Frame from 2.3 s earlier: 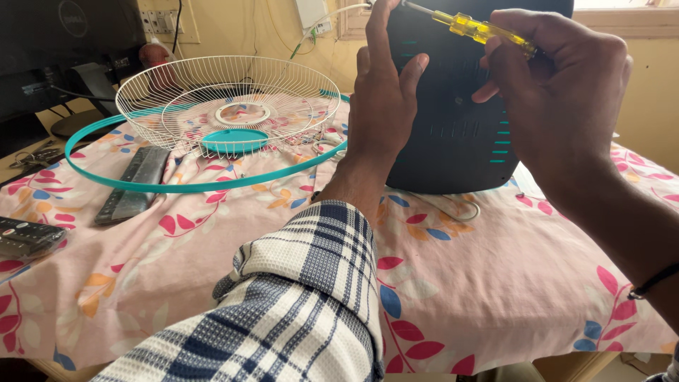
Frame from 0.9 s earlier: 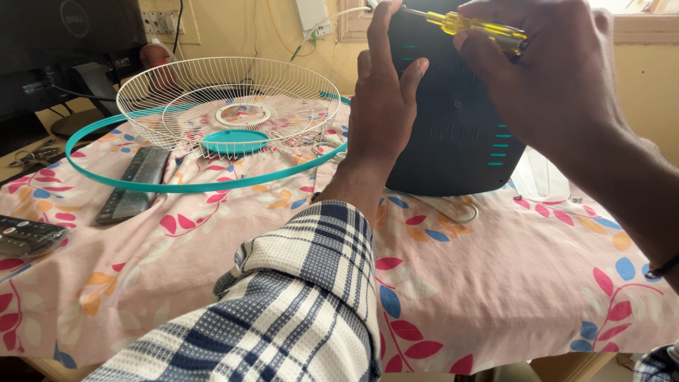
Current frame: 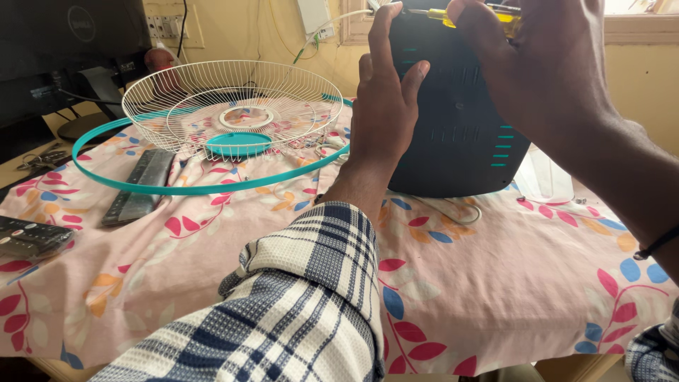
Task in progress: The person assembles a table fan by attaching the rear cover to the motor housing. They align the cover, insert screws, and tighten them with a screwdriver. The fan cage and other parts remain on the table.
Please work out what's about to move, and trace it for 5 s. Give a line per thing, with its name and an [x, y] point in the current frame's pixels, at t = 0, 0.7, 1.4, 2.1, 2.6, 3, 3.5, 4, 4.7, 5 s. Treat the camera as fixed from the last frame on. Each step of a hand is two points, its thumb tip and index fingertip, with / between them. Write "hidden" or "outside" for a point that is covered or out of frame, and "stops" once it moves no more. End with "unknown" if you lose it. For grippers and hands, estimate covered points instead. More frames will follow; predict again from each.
yellow-handled screwdriver: [475, 17] [475, 12] [477, 10] [473, 9] [469, 8] [471, 10] [465, 8] [463, 7] [464, 23] [462, 21]
right hand: [475, 21]/[484, 7] [473, 25]/[491, 9] [459, 27]/[471, 19] outside/[471, 15] [459, 15]/[468, 5] [458, 4]/[468, 12] [450, 18]/[471, 35] [454, 11]/[465, 4] [452, 45]/[463, 23] [455, 27]/[467, 22]

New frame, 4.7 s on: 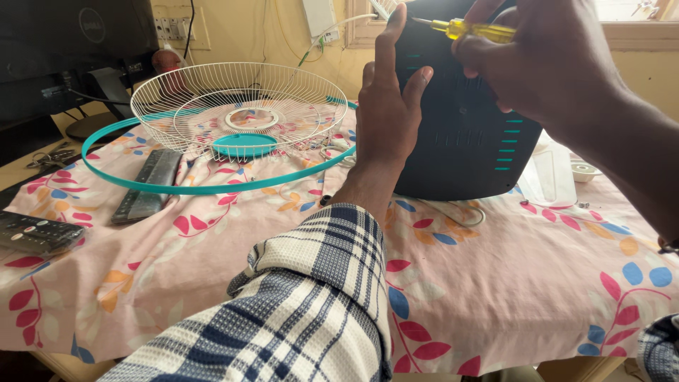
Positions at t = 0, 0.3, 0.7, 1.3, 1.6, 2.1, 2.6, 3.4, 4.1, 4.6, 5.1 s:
yellow-handled screwdriver: [471, 30] [469, 28] [467, 33] [467, 23] [464, 30] [456, 30] [464, 31] [445, 39] [443, 28] [447, 49] [459, 27]
right hand: [458, 51]/[470, 30] [462, 34]/[473, 29] [464, 34]/[478, 26] [461, 14]/[467, 11] [450, 42]/[466, 25] [462, 23]/[471, 31] [448, 42]/[464, 33] [454, 33]/[455, 30] [454, 24]/[469, 26] [451, 24]/[447, 35] [458, 41]/[461, 37]

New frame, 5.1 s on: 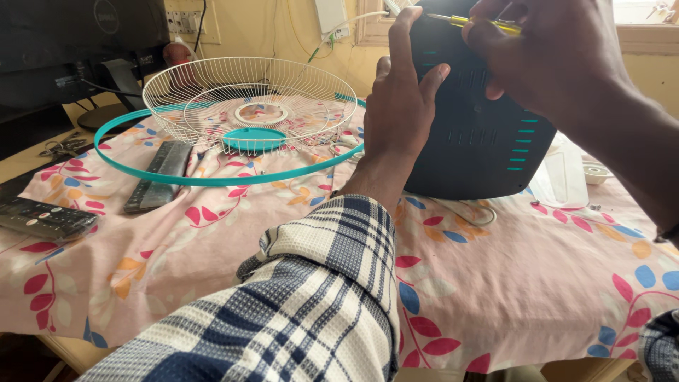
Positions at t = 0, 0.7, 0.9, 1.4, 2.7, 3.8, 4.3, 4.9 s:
yellow-handled screwdriver: [475, 24] [460, 33] [463, 44] [475, 50] [474, 21] [457, 30] [472, 24] [452, 33]
left hand: [444, 66]/[411, 13] [447, 65]/[413, 12] [446, 66]/[411, 12] [447, 65]/[410, 8] [427, 30]/outside [427, 30]/outside [427, 26]/[417, 1] [425, 29]/[412, 4]
right hand: [474, 39]/[477, 35] [473, 28]/[460, 38] [475, 30]/[459, 34] [470, 24]/[457, 23] [470, 22]/[479, 15] [468, 27]/[474, 46] [463, 31]/[466, 29] [465, 31]/[472, 60]

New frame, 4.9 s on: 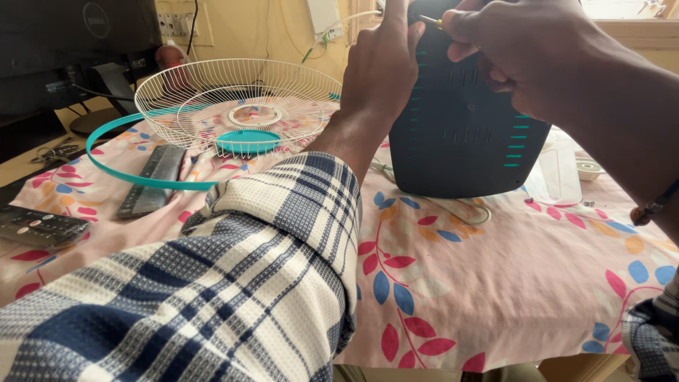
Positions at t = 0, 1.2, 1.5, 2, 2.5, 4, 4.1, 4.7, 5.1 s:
yellow-handled screwdriver: [446, 27] [441, 22] [460, 31] [462, 40] [464, 23] [456, 29] [464, 28] [448, 22] [456, 34]
right hand: [460, 24]/[467, 54] [452, 24]/[458, 29] [457, 15]/[467, 48] [457, 10]/[457, 38] [451, 28]/[471, 18] [454, 40]/[458, 38] [455, 41]/[458, 34] [463, 27]/[460, 27] [455, 24]/[462, 37]

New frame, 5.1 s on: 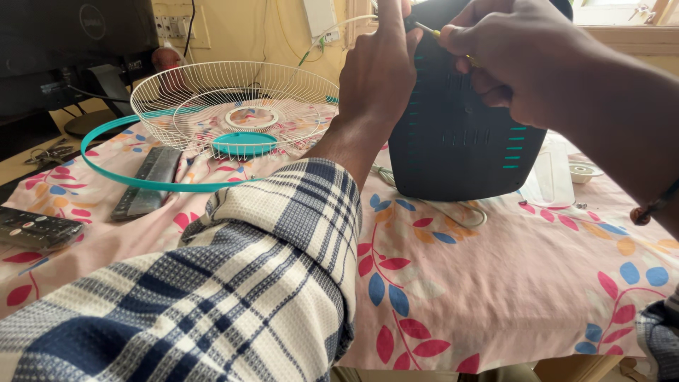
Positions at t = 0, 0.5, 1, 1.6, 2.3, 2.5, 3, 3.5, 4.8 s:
yellow-handled screwdriver: [448, 39] [474, 78] [479, 41] [471, 30] [460, 26] [441, 30] [471, 37] [489, 106] [483, 200]
left hand: [416, 30]/[401, 9] [416, 31]/[404, 5] [414, 30]/[400, 3] [416, 28]/[399, 0] [417, 31]/[390, 15] [416, 29]/[391, 10] [417, 26]/[391, 8] [409, 32]/[389, 1] [300, 182]/[302, 173]
right hand: [447, 30]/[454, 43] [466, 68]/[459, 81] [476, 50]/[476, 31] [463, 39]/[464, 23] [450, 30]/[450, 29] [457, 37]/[455, 40] [453, 18]/[460, 29] [488, 104]/[485, 106] [468, 208]/[460, 194]

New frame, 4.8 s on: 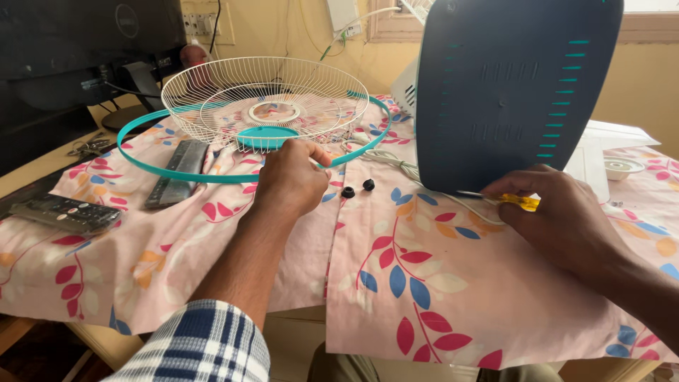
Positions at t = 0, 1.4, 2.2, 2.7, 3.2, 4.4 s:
yellow-handled screwdriver: [513, 199] [543, 203] [550, 190] stops
small black rubber foot: [368, 185] [368, 185] [368, 185] [307, 201] [320, 186] [443, 179]
left hand: [325, 177]/[326, 168] [302, 192]/[304, 171] [261, 168]/[265, 152] [261, 162]/[263, 159] [274, 157]/[272, 155] [438, 158]/[438, 151]
right hand: [497, 207]/[489, 192] [525, 204]/[523, 193] [335, 200]/[321, 183] [303, 200]/[298, 184] [316, 185]/[315, 177] [451, 173]/[444, 170]

